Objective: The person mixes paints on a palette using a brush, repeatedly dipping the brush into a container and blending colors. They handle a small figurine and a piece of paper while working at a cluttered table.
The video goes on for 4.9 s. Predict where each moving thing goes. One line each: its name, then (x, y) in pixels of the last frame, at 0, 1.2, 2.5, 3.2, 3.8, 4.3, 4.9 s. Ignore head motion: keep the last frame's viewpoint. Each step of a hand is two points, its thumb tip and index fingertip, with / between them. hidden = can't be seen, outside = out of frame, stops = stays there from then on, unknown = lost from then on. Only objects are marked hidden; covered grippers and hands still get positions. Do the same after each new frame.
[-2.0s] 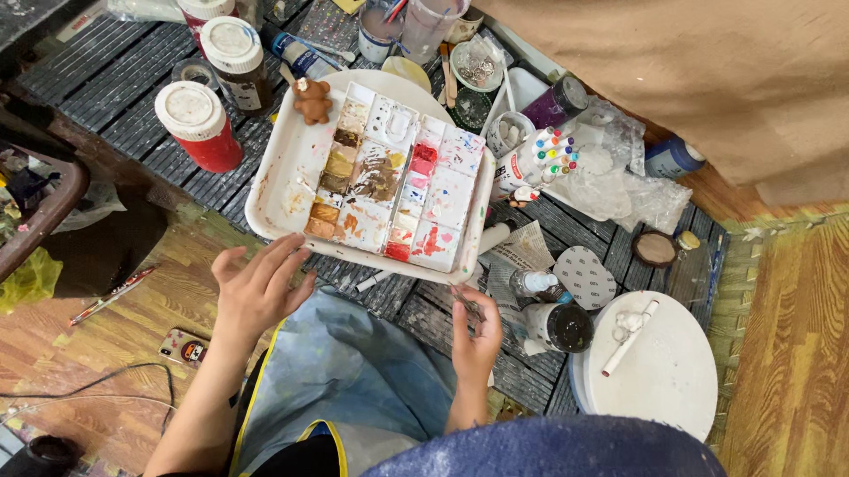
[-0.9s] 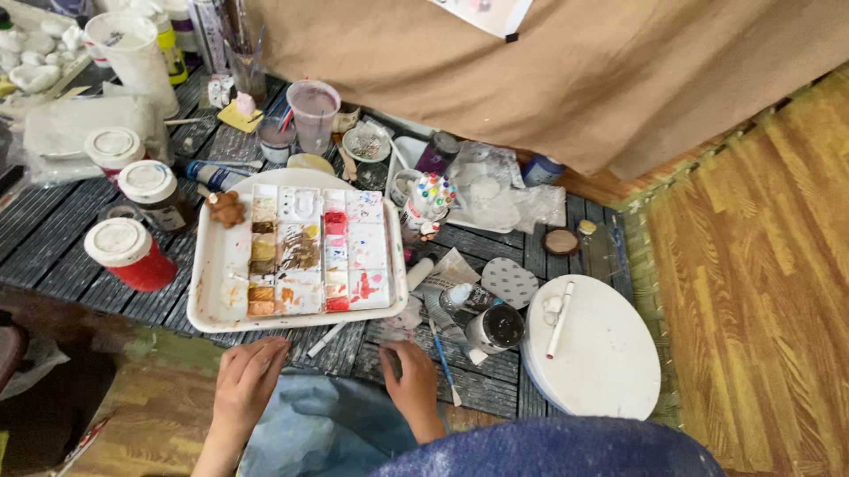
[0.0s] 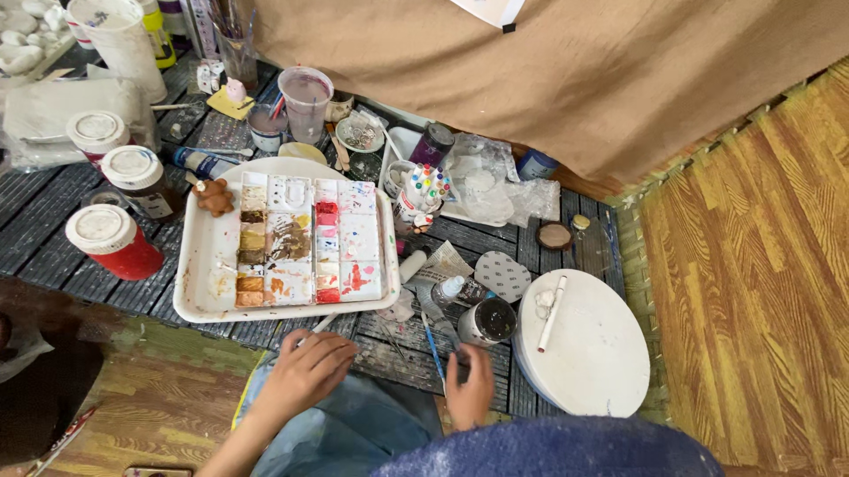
left hand: (345, 363)/(351, 349) (395, 368)/(395, 336) (305, 338)/(305, 323) (288, 328)/(287, 309) (254, 328)/(254, 317) (282, 342)/(279, 336) (340, 347)/(342, 338)
right hand: (452, 355)/(462, 345) (412, 360)/(417, 350) (414, 353)/(418, 330) (430, 329)/(444, 314) (390, 313)/(388, 309) (438, 297)/(449, 287) (496, 309)/(502, 300)

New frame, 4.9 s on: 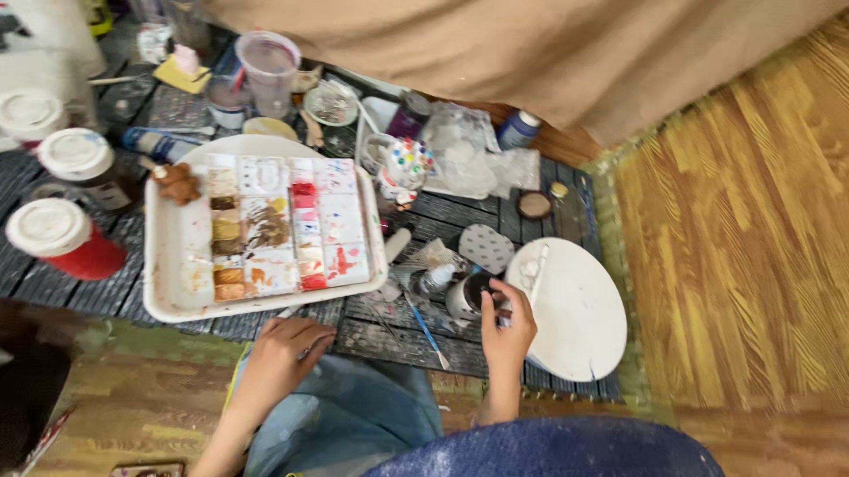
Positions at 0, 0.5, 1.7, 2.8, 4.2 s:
left hand: (328, 344)/(329, 335) (384, 345)/(386, 331) (376, 343)/(373, 336) (238, 306)/(240, 299) (391, 357)/(396, 339)
right hand: (486, 293)/(492, 283) (420, 338)/(423, 318) (491, 324)/(483, 302) (432, 289)/(435, 282) (469, 308)/(495, 283)

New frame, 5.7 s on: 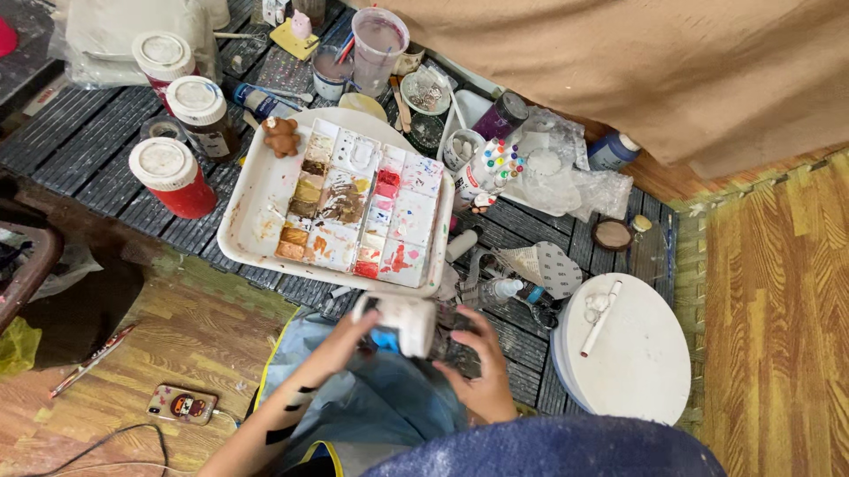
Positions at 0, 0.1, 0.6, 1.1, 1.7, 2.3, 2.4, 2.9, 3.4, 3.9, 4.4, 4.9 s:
white paint jar: (397, 325) (384, 318) (366, 318) (333, 315) (315, 317) (408, 336) (417, 323) (433, 321) stops
black jar lid: (455, 338) (482, 334) (502, 346) (499, 332) (499, 332) (499, 332) (499, 332) (499, 332) (499, 332) (499, 332) hidden hidden
white tray with paint palette: (337, 207) (337, 207) (337, 207) (337, 207) (337, 207) (337, 207) (337, 207) (337, 207) (349, 211) (359, 213) (362, 223) (362, 223)
blue paintbrush: (477, 343) (477, 343) (477, 343) (477, 343) (477, 343) (491, 337) (494, 337) (482, 330) hidden hidden hidden hidden
left hand: (380, 323)/(385, 316) (359, 311)/(371, 312) (325, 297)/(366, 290) (292, 282)/(347, 287) (265, 301)/(319, 290) (396, 368)/(382, 316) (414, 353)/(389, 305) (400, 339)/(397, 295) (243, 269)/(249, 253) (307, 294)/(306, 276) (291, 234)/(274, 238) (303, 106)/(301, 104)
right hand: (436, 363)/(457, 329) (451, 358)/(491, 326) (487, 348)/(513, 355) (489, 355)/(502, 352) (479, 343)/(480, 333) (489, 348)/(494, 341) (494, 350)/(499, 344) (477, 351)/(484, 348) (426, 295)/(431, 291) (376, 298)/(388, 290) (425, 248)/(434, 239) (456, 271)/(462, 262)

